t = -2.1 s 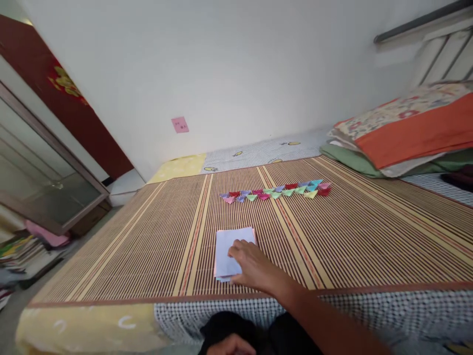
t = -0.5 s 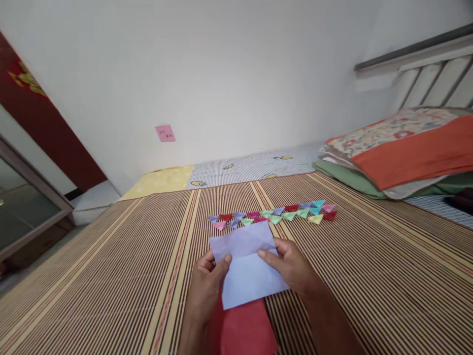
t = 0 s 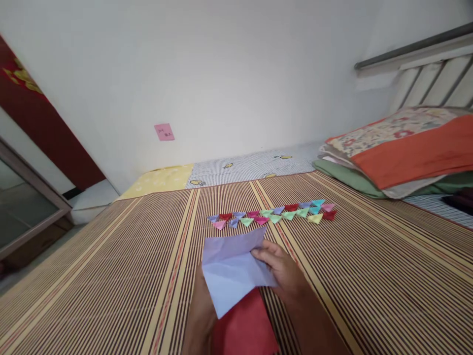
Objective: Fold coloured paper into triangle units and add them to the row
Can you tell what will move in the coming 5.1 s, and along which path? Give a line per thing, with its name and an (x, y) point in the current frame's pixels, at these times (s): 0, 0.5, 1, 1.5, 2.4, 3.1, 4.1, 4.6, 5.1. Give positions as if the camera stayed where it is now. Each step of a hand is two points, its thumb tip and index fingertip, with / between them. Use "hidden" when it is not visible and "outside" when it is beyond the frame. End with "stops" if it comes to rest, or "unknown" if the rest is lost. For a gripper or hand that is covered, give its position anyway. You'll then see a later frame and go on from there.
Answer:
lavender paper sheet: (236, 269) (235, 246) (234, 246) (229, 244) (225, 239) (250, 235) (233, 241) (240, 242) (243, 243)
left hand: (236, 260)/(231, 255) (235, 247)/(236, 260) (234, 250)/(234, 257) (230, 249)/(233, 258) (232, 248)/(228, 244) (236, 245)/(249, 268) (231, 246)/(238, 245) (243, 249)/(244, 245) (244, 249)/(250, 249)
right hand: (251, 250)/(248, 251) (247, 246)/(242, 241) (254, 241)/(253, 246) (254, 259)/(244, 253) (252, 250)/(256, 252) (264, 244)/(266, 245) (251, 252)/(247, 257) (253, 247)/(258, 252) (261, 243)/(258, 242)

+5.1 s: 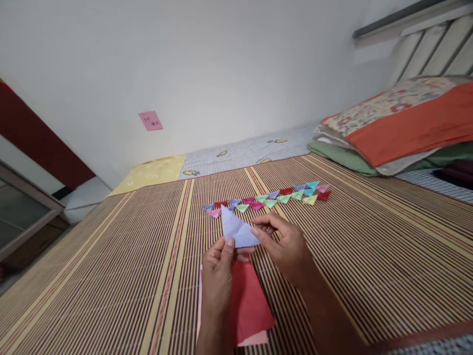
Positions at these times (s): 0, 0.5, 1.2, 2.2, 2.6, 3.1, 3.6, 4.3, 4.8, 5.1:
lavender paper sheet: (236, 230) (241, 234) (245, 231) (246, 232) (245, 232) (250, 239) (254, 234) (251, 237) (243, 238) (233, 230)
left hand: (237, 236)/(244, 235) (246, 242)/(251, 249) (249, 242)/(257, 244) (252, 242)/(257, 250) (255, 242)/(258, 245) (259, 249)/(263, 256) (256, 247)/(256, 264) (251, 248)/(249, 262) (247, 252)/(241, 263) (237, 244)/(236, 249)
right hand: (254, 228)/(252, 228) (255, 232)/(253, 232) (256, 231)/(260, 237) (257, 232)/(263, 236) (257, 232)/(265, 237) (254, 237)/(251, 231) (255, 232)/(262, 239) (253, 237)/(261, 243) (259, 230)/(260, 229) (237, 241)/(239, 242)

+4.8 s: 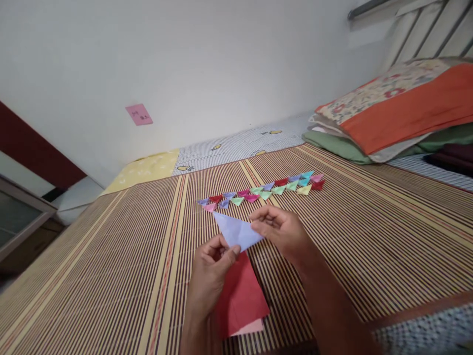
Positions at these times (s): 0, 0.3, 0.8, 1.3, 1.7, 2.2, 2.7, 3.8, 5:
lavender paper sheet: (236, 232) (226, 224) (222, 224) (232, 234) (227, 232) (226, 235) (216, 236) (228, 234) (223, 230)
left hand: (241, 245)/(235, 256) (230, 238)/(229, 243) (227, 235)/(227, 244) (220, 234)/(221, 237) (215, 233)/(214, 239) (225, 234)/(226, 245) (214, 233)/(209, 237) (231, 237)/(229, 240) (231, 235)/(228, 227)
right hand: (251, 223)/(253, 222) (229, 235)/(232, 236) (265, 205)/(256, 208) (231, 238)/(226, 235) (225, 239)/(226, 231) (225, 239)/(223, 235) (223, 251)/(233, 261) (227, 242)/(225, 236) (242, 232)/(246, 235)

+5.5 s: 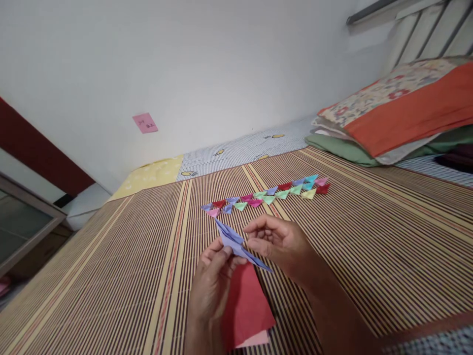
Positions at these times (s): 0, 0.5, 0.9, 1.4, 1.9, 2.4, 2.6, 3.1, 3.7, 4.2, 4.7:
lavender paper sheet: (236, 244) (246, 249) (246, 248) (244, 246) (246, 249) (237, 250) (229, 243) (230, 238) (238, 239) (237, 233) (240, 236)
left hand: (237, 245)/(238, 240) (245, 246)/(249, 243) (245, 247)/(248, 247) (242, 246)/(243, 248) (231, 235)/(239, 241) (234, 241)/(228, 229) (224, 236)/(219, 229) (222, 235)/(221, 237) (241, 238)/(239, 235) (233, 236)/(229, 238) (235, 236)/(229, 236)
right hand: (246, 241)/(245, 233) (243, 246)/(241, 241) (244, 243)/(243, 243) (245, 245)/(238, 244) (253, 234)/(241, 236) (252, 231)/(235, 229) (242, 235)/(240, 232) (245, 237)/(250, 248) (248, 233)/(246, 218) (250, 231)/(250, 232) (257, 225)/(253, 227)

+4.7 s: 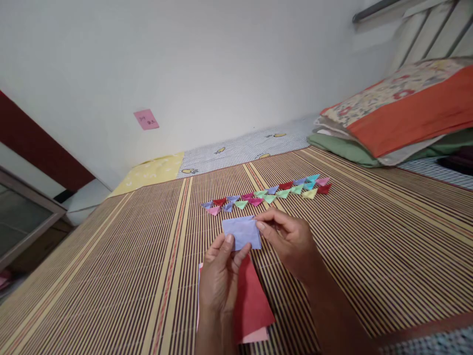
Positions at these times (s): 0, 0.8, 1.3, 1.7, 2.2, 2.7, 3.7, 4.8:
lavender paper sheet: (241, 234) (242, 239) (244, 252) (247, 255) (248, 256) (246, 251) (250, 266) (248, 259)
left hand: (236, 234)/(230, 234) (238, 239)/(239, 236) (235, 243)/(237, 239) (240, 247)/(244, 241) (242, 245)/(247, 240) (248, 247)/(242, 237) (249, 248)/(248, 255) (247, 246)/(246, 239)
right hand: (258, 223)/(254, 225) (259, 230)/(262, 236) (253, 238)/(256, 245) (252, 237)/(253, 242) (253, 240)/(252, 241) (253, 243)/(255, 245) (246, 255)/(252, 251) (250, 246)/(252, 244)

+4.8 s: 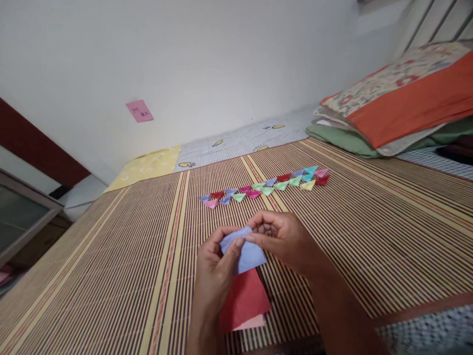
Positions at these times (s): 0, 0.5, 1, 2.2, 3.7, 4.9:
lavender paper sheet: (244, 250) (242, 250) (238, 218) (221, 221) (229, 223) (228, 222)
left hand: (243, 237)/(243, 230) (242, 236)/(243, 230) (230, 235)/(220, 215) (229, 226)/(228, 226) (242, 229)/(233, 229) (239, 227)/(232, 230)
right hand: (246, 237)/(248, 235) (243, 237)/(246, 232) (255, 212)/(259, 215) (238, 220)/(241, 231) (240, 232)/(247, 227) (239, 240)/(242, 235)

